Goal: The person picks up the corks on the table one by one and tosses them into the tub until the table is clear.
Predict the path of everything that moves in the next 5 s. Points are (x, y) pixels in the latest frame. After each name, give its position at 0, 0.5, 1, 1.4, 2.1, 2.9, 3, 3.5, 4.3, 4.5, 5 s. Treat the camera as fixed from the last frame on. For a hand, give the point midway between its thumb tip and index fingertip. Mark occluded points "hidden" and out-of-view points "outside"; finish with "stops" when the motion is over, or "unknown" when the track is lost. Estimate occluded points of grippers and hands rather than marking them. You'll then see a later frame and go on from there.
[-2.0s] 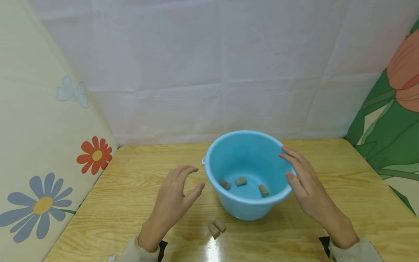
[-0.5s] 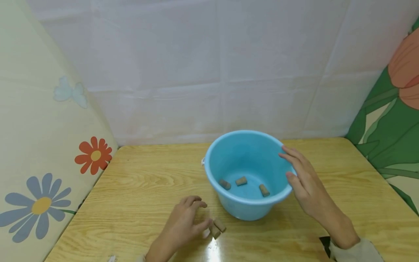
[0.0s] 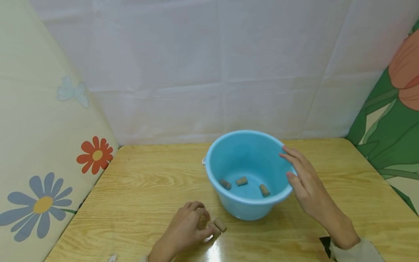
tan cork: (215, 231) (214, 230) (213, 229) (209, 221) (205, 204) (198, 182) (197, 177) (199, 171) (218, 170) (221, 170) (223, 171)
left hand: (214, 228) (215, 234) (214, 234) (210, 225) (204, 208) (196, 185) (195, 182) (197, 174) (217, 174) (219, 173) (223, 175)

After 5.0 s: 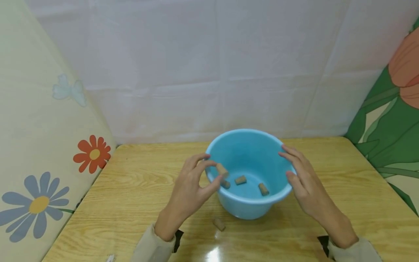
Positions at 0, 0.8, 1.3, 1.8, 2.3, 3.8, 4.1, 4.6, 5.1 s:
tan cork: (222, 170) (259, 180) stops
left hand: (222, 174) (222, 174) (217, 172) (208, 173) (204, 180) (214, 202) (216, 206) (218, 215) (218, 222)

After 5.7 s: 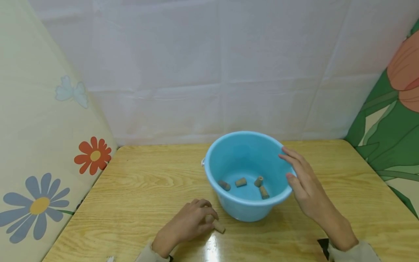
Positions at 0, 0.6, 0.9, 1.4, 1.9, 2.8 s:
tan cork: (219, 226) (217, 219) (216, 214) (213, 202) (209, 195) hidden
left hand: (218, 227) (215, 220) (214, 215) (210, 203) (206, 197) unknown

